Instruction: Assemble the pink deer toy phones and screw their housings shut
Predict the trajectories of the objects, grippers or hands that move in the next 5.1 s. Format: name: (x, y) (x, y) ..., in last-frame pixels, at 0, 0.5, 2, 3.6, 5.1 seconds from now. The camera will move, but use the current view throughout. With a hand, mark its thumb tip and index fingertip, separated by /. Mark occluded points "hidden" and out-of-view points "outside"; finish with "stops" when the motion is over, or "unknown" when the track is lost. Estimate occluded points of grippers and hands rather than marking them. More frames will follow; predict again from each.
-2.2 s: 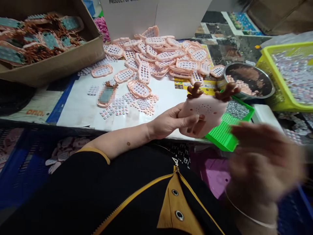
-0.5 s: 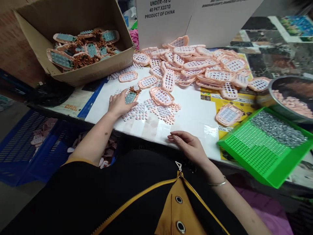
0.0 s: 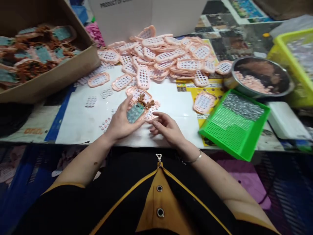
pink antlered phone housing with circuit board: (136, 112) (163, 132) (149, 125) (168, 118) (176, 131)
pink keypad front shell: (204, 102) (204, 102) (204, 102) (163, 118) hidden
left hand: (142, 119)/(131, 96) (161, 124)/(171, 125) (134, 102)/(162, 111) unknown
right hand: (153, 123)/(152, 117) (174, 120)/(169, 117) (192, 136)/(187, 119) (164, 133)/(164, 114) (174, 137)/(166, 125)

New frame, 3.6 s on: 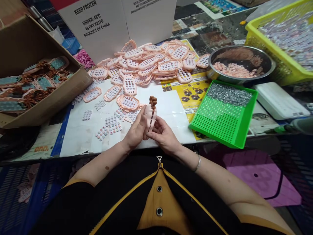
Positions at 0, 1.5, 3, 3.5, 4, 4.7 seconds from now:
pink antlered phone housing with circuit board: (148, 119) (152, 129) (153, 118) (144, 118) (191, 124) (203, 121)
electric screwdriver: (302, 125) (302, 125) (302, 125) (302, 125) (302, 125) outside
right hand: (145, 134)/(148, 116) (154, 136)/(149, 126) (155, 126)/(150, 120) (142, 140)/(148, 137) unknown

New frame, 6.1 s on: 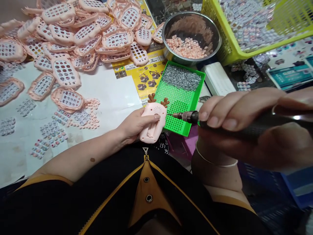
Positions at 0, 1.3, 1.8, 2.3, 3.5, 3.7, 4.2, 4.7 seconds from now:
electric screwdriver: hidden hidden (246, 82) (246, 110) (250, 95) (250, 93) (243, 88) (260, 151)
left hand: (162, 117)/(161, 114) (162, 119)/(161, 115) (162, 118)/(161, 115) (163, 118)/(162, 115) (161, 113)/(161, 110) (162, 109)/(161, 106) stops

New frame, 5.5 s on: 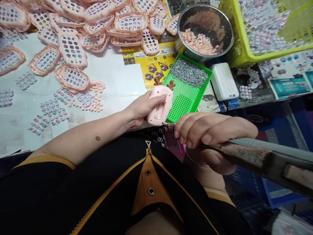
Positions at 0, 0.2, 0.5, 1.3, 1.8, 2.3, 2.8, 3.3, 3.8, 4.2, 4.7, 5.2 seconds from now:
pink antlered phone housing with circuit board: (160, 105) (160, 106) (160, 106) (159, 105) (161, 105) (161, 105) (161, 104) (152, 103) (123, 130) (106, 130) (97, 128) (84, 135)
electric screwdriver: (245, 154) (250, 151) (264, 93) (254, 72) (257, 138) (235, 162) (232, 147) (222, 152) (214, 157) stops
left hand: (171, 96)/(169, 95) (170, 98)/(169, 96) (169, 97)/(166, 95) (168, 96)/(165, 94) (169, 96)/(169, 95) (168, 97)/(168, 97) (168, 97)/(169, 97) (158, 94)/(157, 91) (112, 142)/(131, 124) (80, 151)/(107, 128) (87, 134)/(103, 115) (71, 136)/(88, 119)
right hand: (193, 160)/(203, 154) (224, 167)/(233, 156) (243, 79)/(248, 73) (213, 69)/(213, 67) unknown

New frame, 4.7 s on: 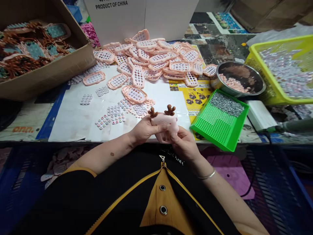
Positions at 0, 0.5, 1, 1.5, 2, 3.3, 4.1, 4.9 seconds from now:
pink antlered phone housing with circuit board: (165, 127) (153, 130) (154, 139) (150, 144) (71, 167) hidden hidden hidden
open cardboard box of phone housings: (37, 52) (37, 52) (37, 52) (37, 52) (37, 52) (37, 52) (37, 52) outside
pink keypad front shell: (134, 94) (134, 94) (134, 94) (134, 94) (134, 94) (130, 94) (134, 79) hidden
pink keypad front shell: (93, 78) (93, 78) (93, 78) (93, 78) (93, 78) (93, 78) (94, 80) (92, 86)
left hand: (172, 127)/(172, 117) (161, 126)/(158, 119) (163, 139)/(158, 123) (162, 141)/(157, 127) (77, 156)/(74, 146) (134, 121)/(128, 106) (92, 90)/(87, 84) (42, 55)/(75, 68)
right hand: (171, 134)/(164, 128) (155, 142)/(152, 137) (155, 149)/(148, 131) (152, 145)/(147, 140) (138, 155)/(135, 150) (137, 101)/(135, 94) (131, 66)/(132, 66) (88, 65)/(90, 70)

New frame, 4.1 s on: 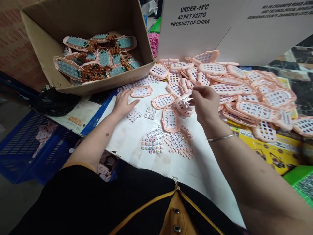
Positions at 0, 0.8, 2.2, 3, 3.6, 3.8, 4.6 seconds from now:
pink keypad front shell: (159, 70) (159, 70) (159, 70) (161, 54) hidden hidden hidden
pink keypad front shell: hidden hidden hidden (155, 79) (164, 67) (178, 51) hidden
pink keypad front shell: (141, 91) (139, 99) (139, 99) (139, 99) (139, 99) (139, 99) hidden
bunch of white keypad button sheets: (133, 85) (136, 84) (137, 85) (152, 92) (151, 90) (155, 91) (139, 93)
left hand: (137, 101)/(134, 93) (111, 64)/(129, 77) (141, 94)/(137, 81) (151, 86)/(149, 78) (151, 82)/(153, 72) (159, 84)/(158, 75) (162, 108)/(166, 101)
right hand: (189, 91)/(190, 90) (142, 75)/(141, 80) (137, 85)/(140, 86) (171, 58)/(172, 56) (168, 66)/(167, 68) (176, 61)/(175, 60) (168, 99)/(168, 102)

